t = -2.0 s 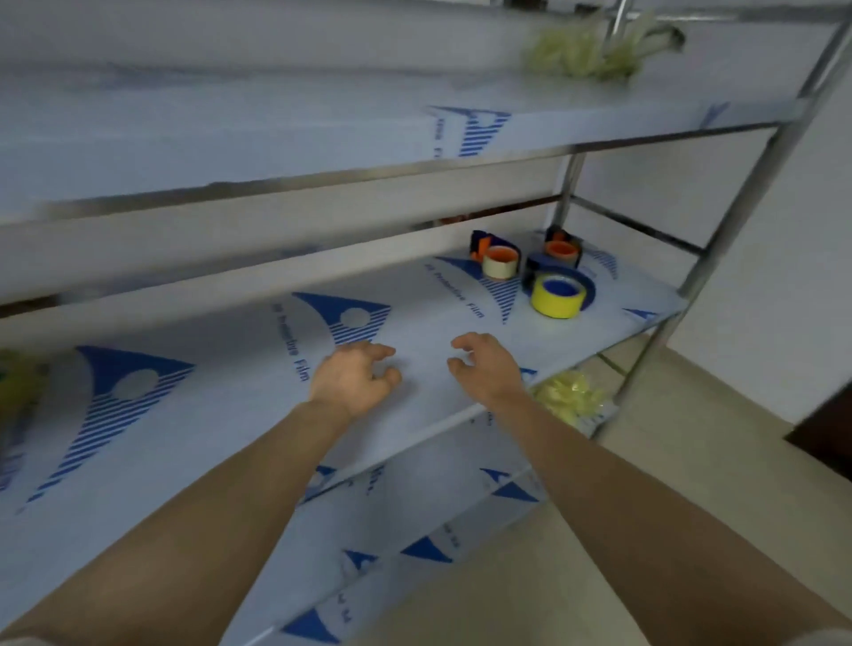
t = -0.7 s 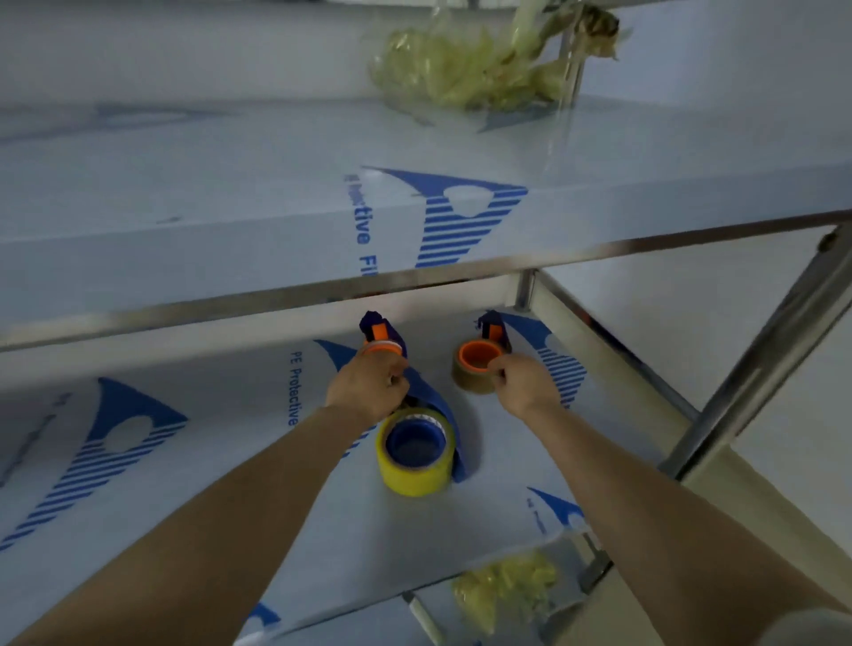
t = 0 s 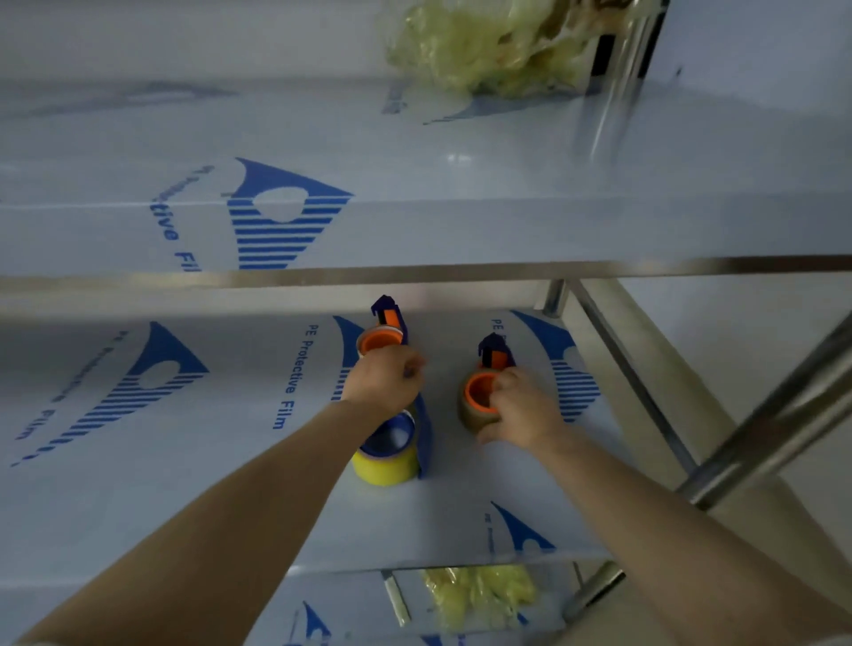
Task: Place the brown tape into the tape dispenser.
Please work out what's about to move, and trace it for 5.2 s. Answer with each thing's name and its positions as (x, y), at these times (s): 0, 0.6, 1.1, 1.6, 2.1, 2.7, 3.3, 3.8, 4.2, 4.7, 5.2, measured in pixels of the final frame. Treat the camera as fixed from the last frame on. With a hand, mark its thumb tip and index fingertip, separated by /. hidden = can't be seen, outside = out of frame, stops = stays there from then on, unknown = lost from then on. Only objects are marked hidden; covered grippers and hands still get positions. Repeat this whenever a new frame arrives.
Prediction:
brown tape roll: (482, 401) (522, 479) (526, 466) (504, 422) (374, 392) (132, 471) outside outside outside outside outside
orange and blue tape dispenser: (489, 382) (523, 462) (529, 453) (507, 480) (509, 461) stops
left hand: (416, 371)/(422, 370) (535, 546)/(509, 437) (549, 522)/(503, 407) (546, 454)/(479, 389) (332, 374)/(382, 385) (43, 467)/(103, 494) outside outside outside outside outside
right hand: (471, 432)/(493, 397) (535, 505)/(531, 439) (554, 452)/(540, 442) (549, 449)/(536, 460) (426, 386)/(415, 401) (173, 462)/(161, 471) outside outside outside outside outside

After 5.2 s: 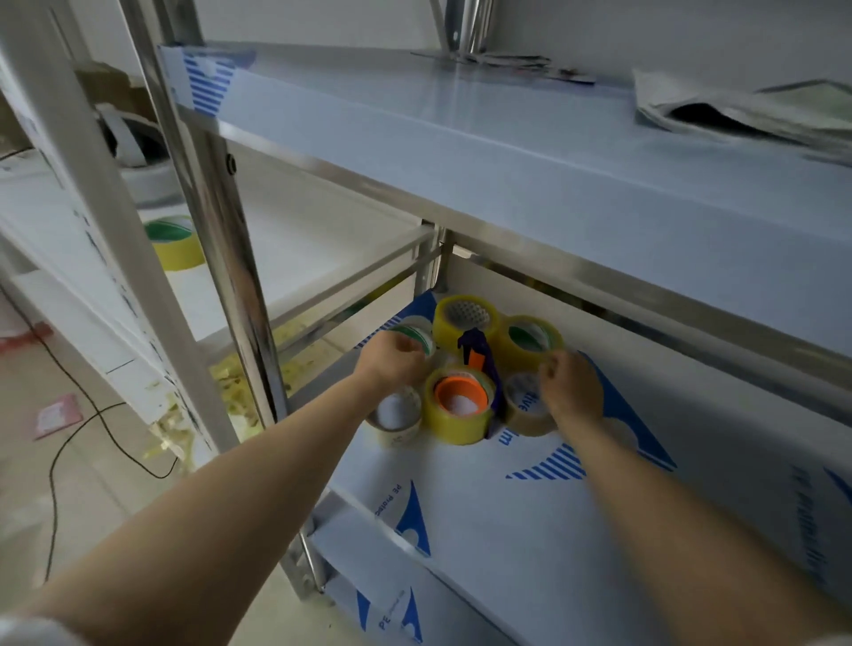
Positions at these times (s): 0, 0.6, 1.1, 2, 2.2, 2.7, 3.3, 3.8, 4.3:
yellow tape roll with green core: (528, 344) (534, 330) (565, 363) hidden hidden hidden hidden hidden hidden
left hand: (419, 354)/(423, 363) (411, 335)/(419, 330) (474, 372)/(481, 361) unknown
right hand: (548, 360)/(554, 358) (536, 338)/(532, 339) (563, 368)/(566, 376) unknown

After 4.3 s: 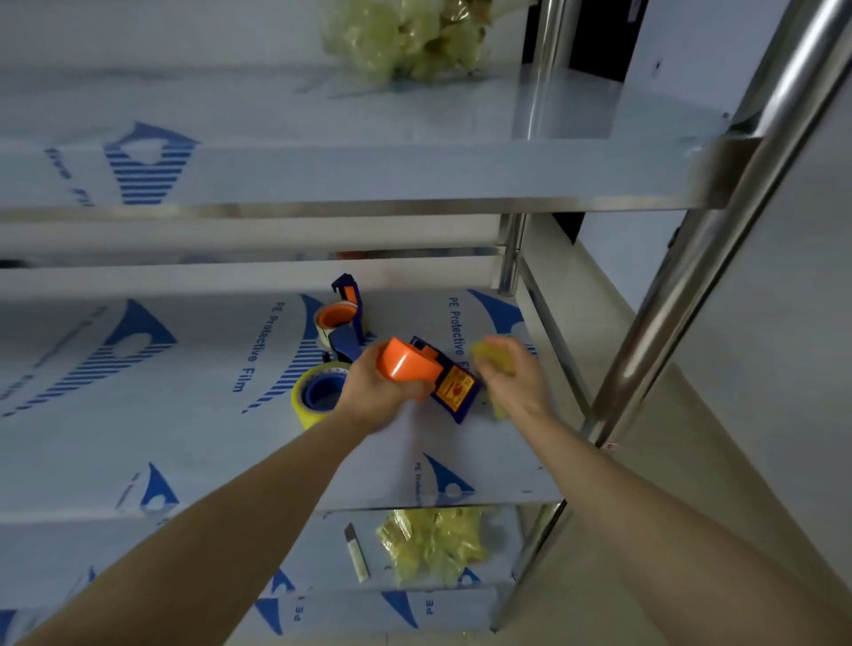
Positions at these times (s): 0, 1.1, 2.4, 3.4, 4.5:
orange and blue tape dispenser: (426, 373) (423, 362) (410, 390) (411, 402) (416, 396)
yellow tape roll with green core: (494, 373) (473, 351) (428, 392) (424, 416) (423, 419)
left hand: (428, 389)/(396, 342) (437, 358)/(392, 309) (431, 389)/(424, 381) (414, 406)/(422, 404) (416, 404)/(424, 406)
right hand: (477, 356)/(483, 338) (490, 322)/(486, 324) (441, 387)/(433, 369) (435, 424)/(424, 409) (424, 419)/(422, 398)

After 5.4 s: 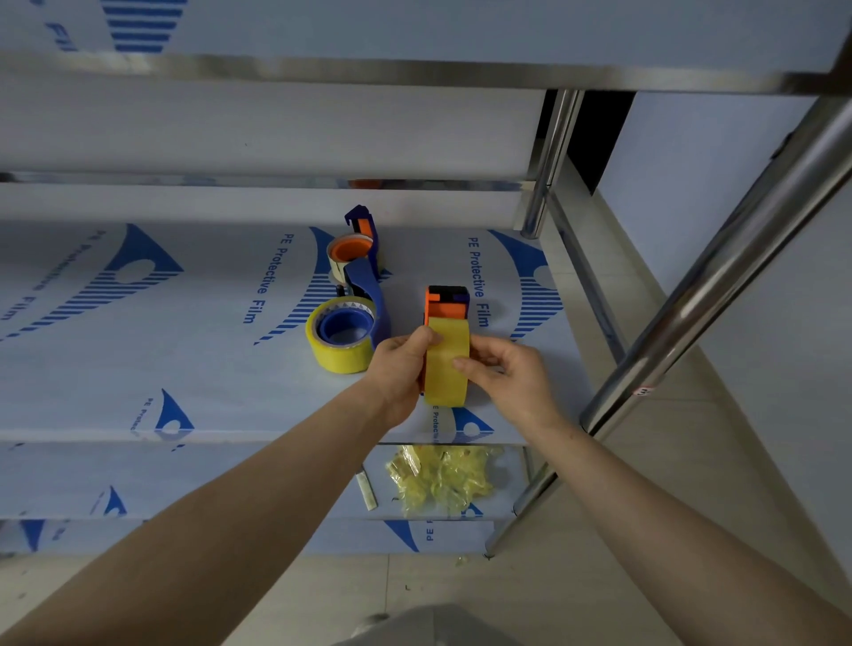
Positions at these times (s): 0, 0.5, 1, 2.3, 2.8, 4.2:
left hand: (442, 340)/(449, 344) (447, 374)/(458, 357) (447, 376)/(456, 365) (438, 371)/(446, 367) (437, 362)/(439, 363) (445, 359)/(451, 346)
right hand: (452, 359)/(452, 336) (446, 378)/(452, 346) (434, 408)/(460, 308) (435, 418)/(457, 314) (432, 425)/(454, 325) (438, 407)/(455, 315)

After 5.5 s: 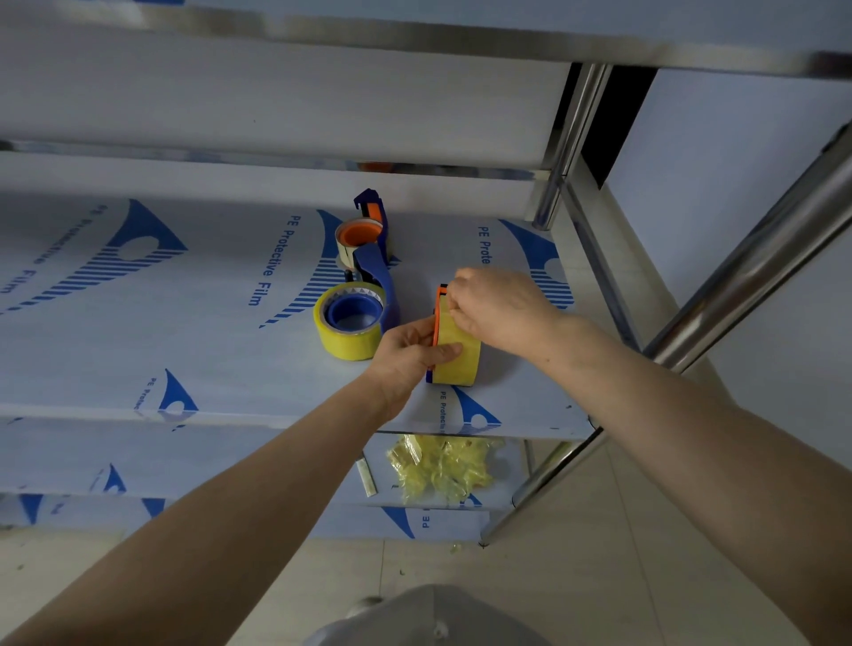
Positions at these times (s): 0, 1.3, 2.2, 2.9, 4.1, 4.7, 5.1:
orange and blue tape dispenser: (442, 333) (445, 329) (456, 338) (463, 323) (479, 321) (487, 322) (496, 321)
yellow tape roll with green core: (457, 344) (457, 338) (459, 345) (466, 355) (483, 363) (489, 360) (497, 356)
left hand: (458, 353)/(462, 325) (462, 341)/(464, 323) (467, 341)/(465, 333) (473, 371)/(468, 359) (504, 345)/(475, 360) (511, 338)/(474, 361) (520, 362)/(494, 348)
right hand: (453, 297)/(454, 292) (474, 293)/(477, 304) (479, 280)/(474, 282) (484, 296)/(483, 298) (498, 290)/(506, 296) (534, 293)/(538, 297) (534, 287)/(540, 301)

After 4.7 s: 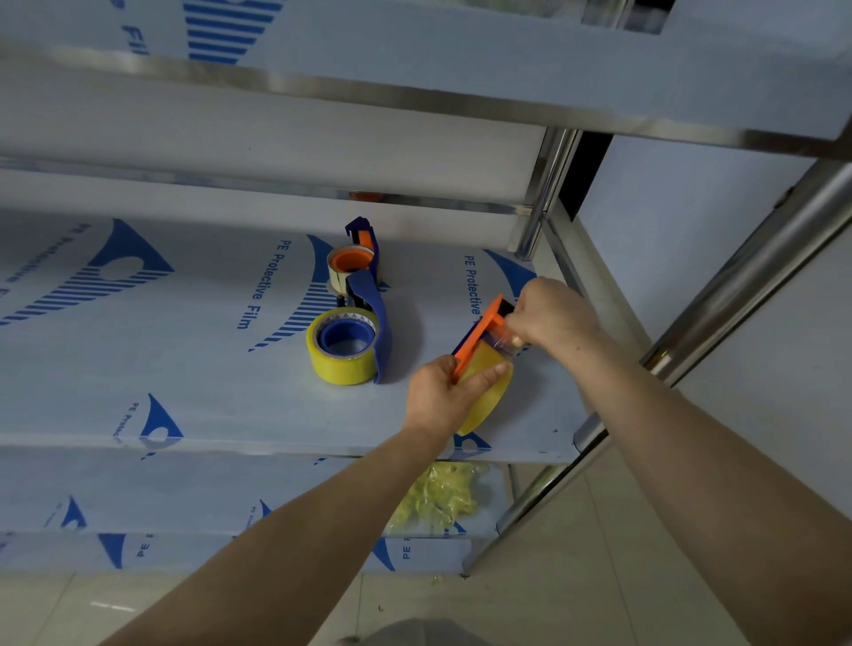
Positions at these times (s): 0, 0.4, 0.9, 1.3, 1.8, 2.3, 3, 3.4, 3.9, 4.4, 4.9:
orange and blue tape dispenser: (479, 349) (488, 348) (486, 350) (480, 351) (472, 354) (468, 359) stops
yellow tape roll with green core: (482, 386) (488, 382) (483, 382) (473, 379) (451, 379) (446, 380) (440, 380) (441, 379) (436, 381) (438, 385) (433, 388)
left hand: (503, 365)/(467, 387) (511, 388)/(485, 374) (510, 368)/(485, 380) (488, 374)/(477, 375) (463, 362)/(454, 377) (465, 348)/(447, 375) (455, 351)/(438, 374) (459, 349)/(439, 374) (446, 349)/(434, 373) (444, 352)/(428, 375) (434, 356)/(421, 380)
right hand: (523, 322)/(527, 326) (522, 316)/(527, 329) (508, 298)/(523, 310) (506, 299)/(520, 308) (502, 290)/(514, 305) (487, 283)/(500, 298) (500, 288)/(507, 298) (501, 282)/(508, 289) (516, 269)/(518, 278) (506, 283)/(511, 300) (474, 344)/(473, 344)

